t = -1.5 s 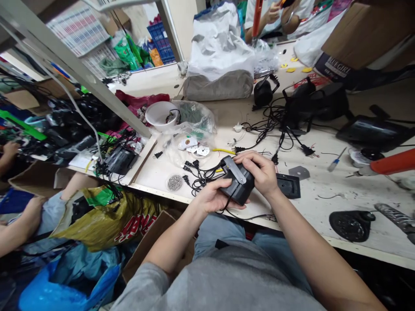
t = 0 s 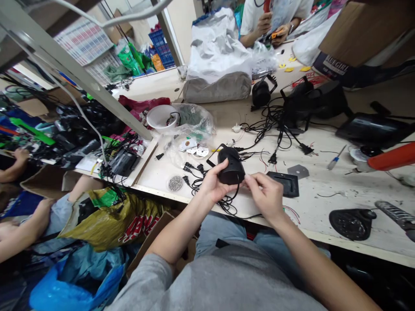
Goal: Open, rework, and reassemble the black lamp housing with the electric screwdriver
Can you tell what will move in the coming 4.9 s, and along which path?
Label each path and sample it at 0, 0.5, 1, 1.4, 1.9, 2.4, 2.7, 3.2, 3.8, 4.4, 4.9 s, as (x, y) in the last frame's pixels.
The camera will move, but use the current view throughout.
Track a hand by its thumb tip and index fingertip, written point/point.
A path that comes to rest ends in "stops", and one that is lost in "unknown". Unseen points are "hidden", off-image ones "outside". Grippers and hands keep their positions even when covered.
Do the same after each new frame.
black lamp housing with bracket and cord: (230, 166) (221, 160) (216, 162) (217, 165) (216, 162) (232, 177) (242, 189) (247, 183) (252, 179) (252, 183) (238, 181)
left hand: (226, 159)/(232, 163) (236, 162)/(224, 162) (225, 159)/(224, 170) (225, 164)/(222, 166) (223, 169)/(220, 167) (240, 191)/(219, 165) (245, 202)/(232, 174) (251, 208)/(240, 175) (258, 200)/(244, 172) (258, 201)/(239, 178) (241, 196)/(227, 176)
right hand: (246, 173)/(244, 184) (236, 177)/(233, 179) (229, 178)/(226, 182) (233, 176)/(234, 183) (220, 177)/(230, 167) (235, 205)/(255, 166) (239, 216)/(256, 167) (256, 160)/(251, 165) (245, 171)/(251, 159) (260, 167)/(256, 165) (246, 164)/(244, 165)

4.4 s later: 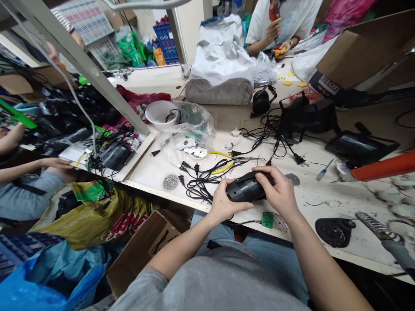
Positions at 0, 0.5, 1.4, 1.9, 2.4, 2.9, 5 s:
black lamp housing with bracket and cord: (248, 187) (236, 184) (240, 189) (239, 187) (219, 186) (221, 179) (243, 196)
orange electric screwdriver: (385, 167) (385, 167) (385, 167) (385, 167) outside outside (250, 145)
left hand: (254, 206)/(236, 182) (237, 200)/(224, 179) (238, 203)/(228, 186) (230, 193)/(230, 186) (205, 187)/(218, 183) (208, 176)/(225, 178) (246, 208)/(240, 183)
right hand: (258, 173)/(254, 170) (245, 169)/(242, 170) (253, 166)/(247, 174) unknown

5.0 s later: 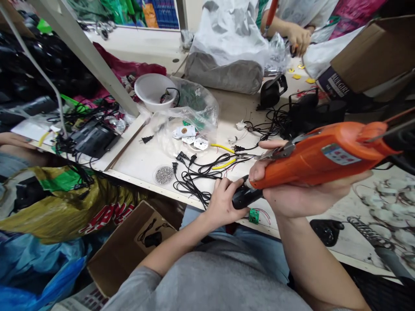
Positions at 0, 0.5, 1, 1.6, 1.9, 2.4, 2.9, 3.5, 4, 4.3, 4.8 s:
black lamp housing with bracket and cord: (245, 195) (256, 200) (247, 196) (243, 182) (242, 184) (238, 185) (241, 184) (238, 183) (240, 183) (239, 183) (242, 185)
orange electric screwdriver: hidden hidden (265, 152) hidden hidden (334, 158) hidden (349, 176) hidden (338, 217) (315, 202)
left hand: (248, 209)/(243, 181) (253, 217)/(250, 187) (249, 212)/(244, 186) (245, 197)/(235, 172) (245, 198)/(232, 176) (242, 195)/(231, 174) (241, 193)/(232, 173) (241, 194)/(230, 173) (239, 191)/(231, 173) (238, 193)/(232, 173) (243, 195)/(234, 175)

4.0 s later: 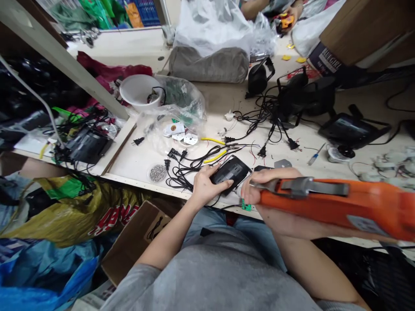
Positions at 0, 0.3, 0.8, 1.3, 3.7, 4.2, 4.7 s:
black lamp housing with bracket and cord: (231, 174) (230, 173) (233, 175) (222, 182) (227, 171) stops
orange electric screwdriver: (337, 204) (289, 191) (272, 175) (255, 160) hidden (353, 220) (347, 225)
left hand: (230, 182)/(222, 165) (230, 184)/(223, 165) (234, 185)/(224, 167) (233, 188)/(226, 177) (216, 169)/(218, 173) stops
right hand: (323, 191)/(260, 178) (320, 203)/(239, 180) unknown

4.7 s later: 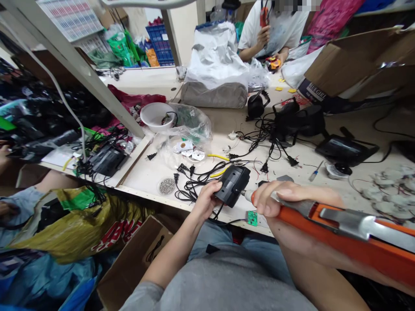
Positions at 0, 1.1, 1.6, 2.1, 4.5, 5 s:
black lamp housing with bracket and cord: (232, 184) (225, 160) outside outside (140, 151) (140, 162)
orange electric screwdriver: (340, 229) (318, 196) (318, 196) hidden hidden hidden
left hand: (223, 183)/(222, 186) (213, 162)/(218, 164) outside/(45, 24) outside (143, 150)/(133, 152) (116, 173)/(99, 164)

